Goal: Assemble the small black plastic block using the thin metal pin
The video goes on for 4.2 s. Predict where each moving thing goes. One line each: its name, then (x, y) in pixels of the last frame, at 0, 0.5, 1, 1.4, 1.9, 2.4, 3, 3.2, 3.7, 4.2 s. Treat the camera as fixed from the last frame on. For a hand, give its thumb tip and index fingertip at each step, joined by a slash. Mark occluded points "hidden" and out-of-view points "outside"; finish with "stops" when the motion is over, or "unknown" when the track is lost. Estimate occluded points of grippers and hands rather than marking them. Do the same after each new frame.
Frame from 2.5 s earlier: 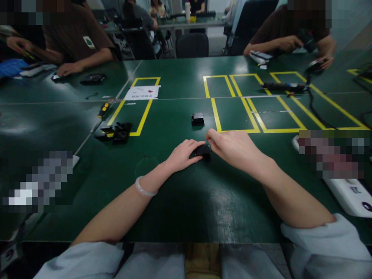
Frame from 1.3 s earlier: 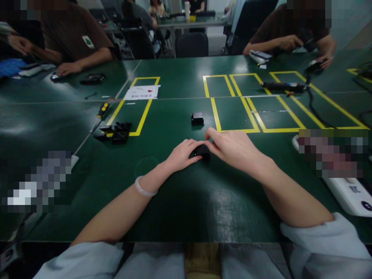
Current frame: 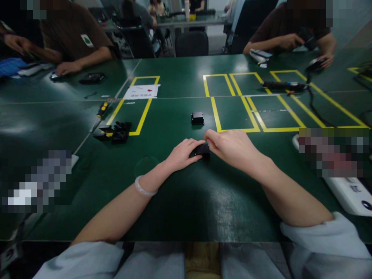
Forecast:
right hand: (209, 141)/(209, 140) (202, 145)/(205, 141) (207, 143)/(205, 140) (201, 148)/(204, 142) (201, 146)/(206, 146) (201, 146)/(205, 146) (201, 147)/(205, 146) (200, 148)/(204, 147) (200, 160)/(203, 156) (205, 158)/(206, 154)

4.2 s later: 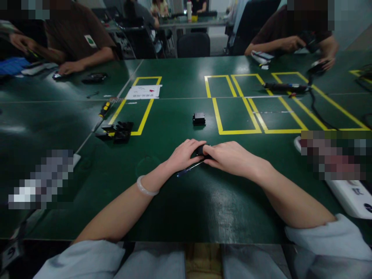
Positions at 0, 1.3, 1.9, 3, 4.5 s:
small purple-handled screwdriver: (191, 167) (225, 138) (222, 138) (220, 136) (212, 140)
right hand: (207, 159)/(207, 155) (220, 138)/(221, 144) (217, 136)/(219, 144) (210, 135)/(217, 142) (211, 140)/(211, 139)

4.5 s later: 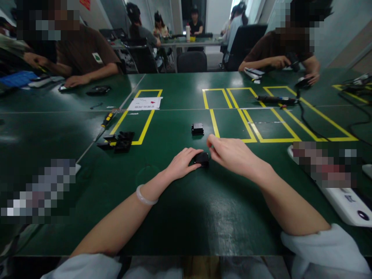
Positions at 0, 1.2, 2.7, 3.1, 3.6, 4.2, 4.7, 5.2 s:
small purple-handled screwdriver: (211, 150) hidden hidden hidden (210, 158) (215, 148) (212, 148) (209, 148)
right hand: (210, 150)/(210, 149) (208, 148)/(209, 147) (207, 149)/(211, 149) (210, 146)/(212, 145) (208, 160)/(210, 164) (212, 138)/(213, 140) (209, 143)/(212, 145) (208, 146)/(209, 145)

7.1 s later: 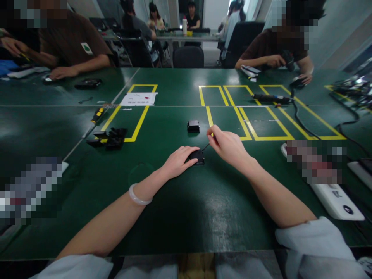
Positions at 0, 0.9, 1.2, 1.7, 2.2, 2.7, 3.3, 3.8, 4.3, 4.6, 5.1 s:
small purple-handled screwdriver: (210, 141) (208, 145) (207, 145) (206, 142) (205, 143) (202, 142) (205, 140) (203, 141) (207, 142) stops
right hand: (210, 136)/(209, 136) (207, 138)/(203, 136) (204, 138)/(200, 137) (204, 130)/(198, 130) (206, 121)/(197, 133) (197, 121)/(194, 137) (203, 129)/(200, 129) (201, 134)/(199, 132) (205, 130)/(207, 133) (206, 133)/(203, 132) (205, 132)/(206, 132)

